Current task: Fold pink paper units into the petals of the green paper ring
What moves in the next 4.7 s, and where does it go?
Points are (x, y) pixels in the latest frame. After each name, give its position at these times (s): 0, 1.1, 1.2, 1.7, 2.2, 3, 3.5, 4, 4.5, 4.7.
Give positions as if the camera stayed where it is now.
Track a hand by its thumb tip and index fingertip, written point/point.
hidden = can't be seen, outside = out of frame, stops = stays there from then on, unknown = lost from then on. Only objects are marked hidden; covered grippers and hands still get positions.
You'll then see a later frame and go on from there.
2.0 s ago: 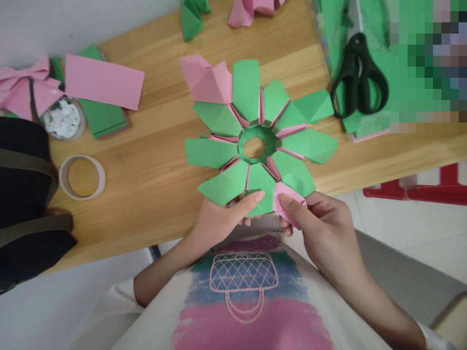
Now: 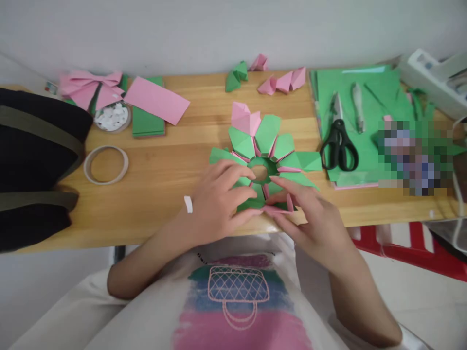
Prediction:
green paper ring with pink folded units: (262, 167) (261, 151) (264, 147) (278, 146) (285, 149) (275, 166) (266, 182) (267, 174) (267, 169) (268, 165)
left hand: (261, 209)/(253, 204) (260, 168)/(263, 171) (261, 161)/(265, 162) (261, 136)/(262, 128) (273, 139)/(272, 139) (265, 183)/(262, 186) (262, 228)/(263, 224) (260, 209)/(260, 207) (249, 192)/(254, 192) (249, 191)/(254, 192)
right hand: (273, 210)/(268, 178) (284, 169)/(283, 140) (285, 162)/(288, 129) (300, 145)/(301, 101) (306, 145)/(305, 99) (288, 190)/(281, 158) (275, 230)/(275, 202) (286, 204)/(294, 180) (315, 180)/(322, 161) (350, 186)/(350, 175)

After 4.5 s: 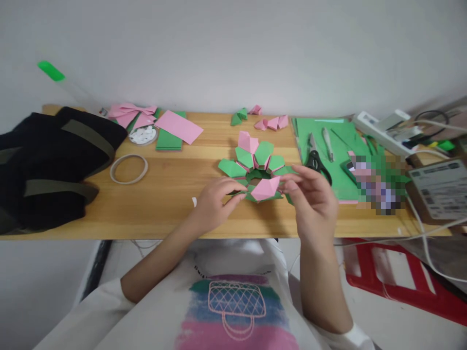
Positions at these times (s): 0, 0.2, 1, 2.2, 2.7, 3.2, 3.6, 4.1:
green paper ring with pink folded units: (258, 175) (259, 174) (253, 168) (254, 158) (255, 88) (254, 94) (255, 95) (257, 97)
left hand: (244, 194)/(248, 194) (244, 193)/(248, 194) (240, 191)/(246, 192) (237, 152)/(242, 152) (243, 46)/(243, 42) (242, 63)/(245, 54) (242, 62)/(242, 54) (242, 69)/(244, 68)
right hand: (290, 181)/(294, 169) (312, 186)/(312, 179) (261, 198)/(270, 173) (279, 165)/(285, 139) (315, 42)/(306, 39) (292, 69)/(282, 70) (284, 82)/(277, 75) (285, 79)/(278, 76)

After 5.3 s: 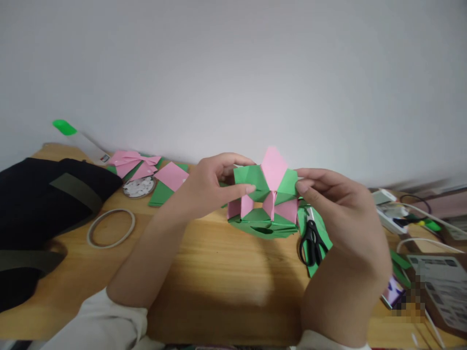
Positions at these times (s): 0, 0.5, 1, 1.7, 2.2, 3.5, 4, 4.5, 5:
green paper ring with pink folded units: (265, 199) (264, 200) (266, 202) (267, 203) (269, 205) (255, 257) (251, 254) (242, 253) (237, 230)
left hand: (254, 188)/(257, 170) (252, 195)/(258, 182) (254, 198)/(259, 180) (251, 197)/(263, 178) (253, 200)/(263, 177) (192, 211)/(186, 199) (215, 208)/(210, 206) (210, 205)/(206, 212) (192, 196)/(188, 201)
right hand: (297, 183)/(292, 175) (295, 184)/(288, 176) (296, 183)/(290, 178) (299, 186)/(295, 180) (299, 190)/(297, 186) (400, 231)/(380, 220) (348, 218)/(344, 221) unknown

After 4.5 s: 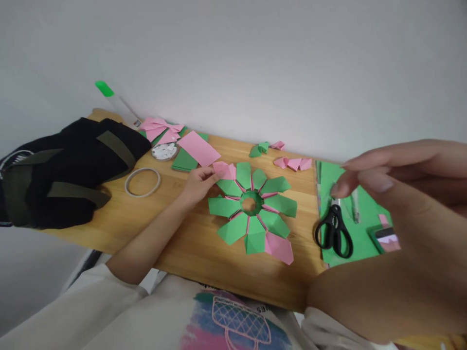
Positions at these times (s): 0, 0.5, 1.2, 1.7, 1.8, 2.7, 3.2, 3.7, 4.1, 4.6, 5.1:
green paper ring with pink folded units: (252, 204) (249, 184) (259, 197) (261, 198) (259, 196) (259, 198) (257, 204) (227, 217) (228, 226) (213, 235) (220, 227)
left hand: (226, 171)/(222, 180) (210, 162)/(206, 166) (228, 216)/(221, 203) (231, 219)/(225, 209) (230, 218)/(224, 211) (228, 218)/(223, 215) (240, 251)/(241, 237) (214, 221)/(220, 206) (226, 219)/(229, 219) (220, 221)/(220, 224) (219, 220)/(221, 222)

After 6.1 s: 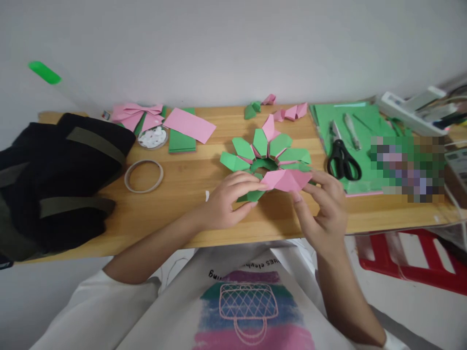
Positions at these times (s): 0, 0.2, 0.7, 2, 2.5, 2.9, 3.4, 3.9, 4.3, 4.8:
green paper ring with pink folded units: (266, 164) (265, 165) (266, 165) (266, 168) (267, 169) (265, 169) (268, 169) (269, 170) (271, 170) (275, 165)
left hand: (256, 201)/(273, 189) (255, 202)/(273, 193) (255, 202)/(271, 186) (254, 199)/(267, 188) (259, 201)/(261, 196) (255, 200)/(261, 197) (255, 207)/(263, 196) (255, 203)/(265, 194) (253, 202)/(268, 188) (249, 196)/(264, 194)
right hand: (294, 194)/(290, 185) (294, 191)/(287, 183) (300, 187)/(288, 185) (276, 200)/(264, 187) (275, 199)/(271, 200) (268, 206)/(262, 187) (282, 209)/(284, 198) (268, 215)/(265, 221) (270, 212)/(271, 215) (272, 204)/(274, 210)

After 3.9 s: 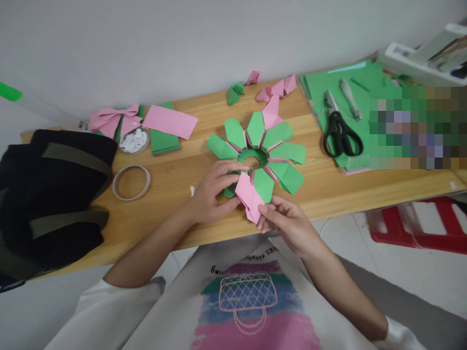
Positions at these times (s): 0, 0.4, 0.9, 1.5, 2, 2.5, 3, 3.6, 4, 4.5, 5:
green paper ring with pink folded units: (255, 159) (256, 159) (260, 153) stops
left hand: (244, 197)/(253, 185) (242, 195)/(254, 180) (238, 190)/(252, 186) (239, 190)/(246, 190) (240, 191)/(247, 190) (238, 190)/(245, 190) (244, 203)/(248, 182) (242, 187)/(248, 184) (241, 187)/(249, 183) (250, 200)/(252, 180) (248, 200)/(257, 193)
right hand: (257, 208)/(257, 214) (258, 205)/(262, 207) (259, 197)/(265, 202) (251, 196)/(267, 211) (250, 195)/(263, 211) (260, 195)/(264, 204) (266, 190)/(267, 199) (268, 188)/(270, 201) (270, 188)/(271, 202) (266, 190)/(267, 205) (265, 192)/(265, 202)

